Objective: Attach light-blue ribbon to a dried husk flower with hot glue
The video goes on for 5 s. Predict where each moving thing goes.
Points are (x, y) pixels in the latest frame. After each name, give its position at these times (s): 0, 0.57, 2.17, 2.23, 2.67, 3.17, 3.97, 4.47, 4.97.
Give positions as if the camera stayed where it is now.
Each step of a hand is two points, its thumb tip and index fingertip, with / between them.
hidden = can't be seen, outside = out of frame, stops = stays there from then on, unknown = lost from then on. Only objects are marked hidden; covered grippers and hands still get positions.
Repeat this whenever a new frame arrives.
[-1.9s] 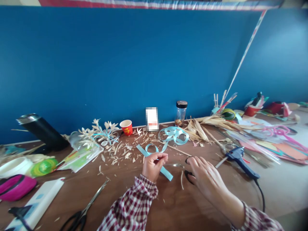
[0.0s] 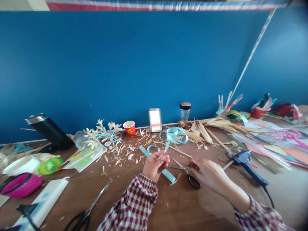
short light-blue ribbon strip: (163, 170) (163, 170) (163, 170) (163, 170) (163, 170) (161, 154) (170, 151) (179, 152) (179, 153)
left hand: (167, 156)/(163, 153) (168, 155)/(167, 154) (155, 150)/(159, 149) (151, 150)/(155, 148) (132, 151)/(132, 147) (161, 155)/(166, 149) (163, 155)/(165, 158) (163, 156)/(166, 160) (164, 159)/(165, 159)
right hand: (191, 167)/(190, 167) (172, 160)/(171, 164) unknown

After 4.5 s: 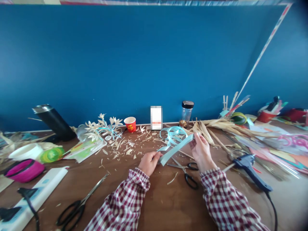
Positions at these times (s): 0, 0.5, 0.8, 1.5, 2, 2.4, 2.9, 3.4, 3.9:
left hand: (160, 153)/(164, 157) (162, 156)/(163, 156) (162, 160)/(164, 158) (168, 169)/(167, 168) (168, 168)/(168, 164) (167, 166)/(168, 167) (160, 159)/(161, 158) (159, 159)/(162, 153) (156, 154)/(159, 150)

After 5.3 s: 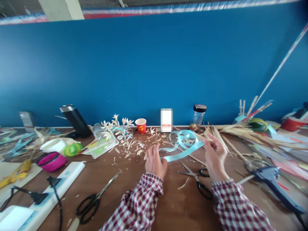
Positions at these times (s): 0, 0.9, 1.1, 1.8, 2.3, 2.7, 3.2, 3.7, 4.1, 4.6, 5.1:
black-handled scissors: (196, 176) (196, 176) (196, 176) (196, 176) (196, 176) (196, 176) (196, 176) (199, 175) (199, 173) (189, 169) (187, 169)
short light-blue ribbon strip: (185, 153) (176, 157) (175, 160) (173, 155) (175, 155) (171, 153) (172, 153) (173, 153) (172, 152) (170, 151) (169, 151)
left hand: (161, 157)/(160, 145) (176, 158)/(175, 151) (176, 156)/(176, 152) (176, 156)/(177, 161) (175, 155)/(175, 159) (175, 155)/(175, 159) (175, 155)/(174, 159) (176, 156)/(174, 159) (174, 154)/(174, 158) (171, 153)/(172, 156) (171, 152)/(172, 155)
right hand: (205, 138)/(208, 134) (174, 154)/(173, 146) (175, 153)/(175, 145) (177, 152)/(178, 145) (177, 152)/(177, 145) (176, 152)/(177, 145) (196, 163)/(193, 161) (208, 183)/(205, 185) (204, 184)/(201, 180) (188, 177)/(185, 169) (192, 178)/(184, 175)

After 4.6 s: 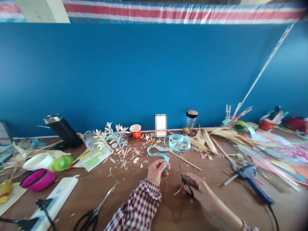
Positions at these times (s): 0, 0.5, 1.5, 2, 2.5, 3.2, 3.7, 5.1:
black-handled scissors: (184, 180) (183, 181) (183, 180) (183, 179) (181, 179) (183, 181) (201, 168) (197, 167)
short light-blue ribbon strip: (166, 158) (165, 158) (169, 164) (170, 165) (171, 167) (172, 167) (173, 168) (173, 170)
left hand: (167, 161)/(168, 163) (167, 160)/(167, 162) (171, 165)/(171, 167) (174, 169)/(172, 173) (176, 171)/(173, 177) (178, 175)/(175, 181) (176, 172)/(173, 174) (177, 174)/(178, 177)
right hand: (183, 185)/(180, 176) (187, 186)/(180, 183) (190, 184)/(180, 184) (189, 184)/(181, 186) (186, 182)/(178, 187) (187, 186)/(182, 193) (202, 174)/(203, 168) unknown

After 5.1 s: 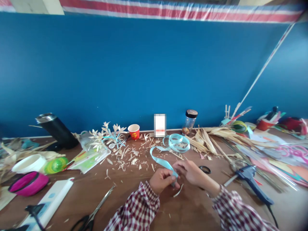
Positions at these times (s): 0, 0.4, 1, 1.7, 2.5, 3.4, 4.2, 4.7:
coil of light-blue ribbon: (179, 144) (178, 143) (180, 143) (183, 142) hidden (218, 140) stops
short light-blue ribbon strip: (173, 172) (174, 176) (171, 167) (173, 166) (173, 165) (165, 156) (175, 159) (179, 157)
left hand: (177, 176)/(178, 179) (174, 174)/(178, 178) (162, 159)/(163, 156) (163, 160)/(164, 162) (163, 160)/(164, 162) (165, 161)/(160, 153) (173, 170)/(170, 161) (170, 169)/(168, 161)

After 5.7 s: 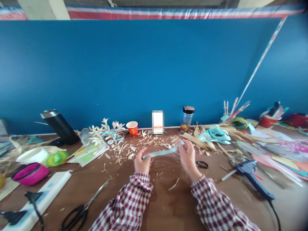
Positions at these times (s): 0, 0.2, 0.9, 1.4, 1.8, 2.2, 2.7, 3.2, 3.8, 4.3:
short light-blue ribbon strip: (162, 152) (162, 159) (158, 163) (159, 164) (156, 167) (155, 165) (155, 165) (160, 170) (161, 172) (161, 172)
small dried husk flower: (144, 134) (144, 134) (144, 134) (144, 134) (144, 134) (144, 134) (144, 133) (155, 147) (158, 151) (159, 151)
left hand: (150, 156)/(147, 148) (147, 157)/(146, 148) (146, 156)/(146, 148) (149, 155)/(150, 149) (144, 149)/(145, 145) (143, 136)/(142, 140) (145, 135)/(145, 137) (157, 151)/(157, 152) (160, 154)/(161, 154) (162, 156)/(162, 155)
right hand: (179, 143)/(181, 142) (176, 145)/(177, 143) (168, 152)/(168, 146) (167, 153)/(167, 146) (163, 159)/(160, 152) (163, 159)/(160, 152) (163, 158)/(162, 154) (163, 154)/(161, 155) (160, 154)/(158, 155) (162, 154)/(161, 157)

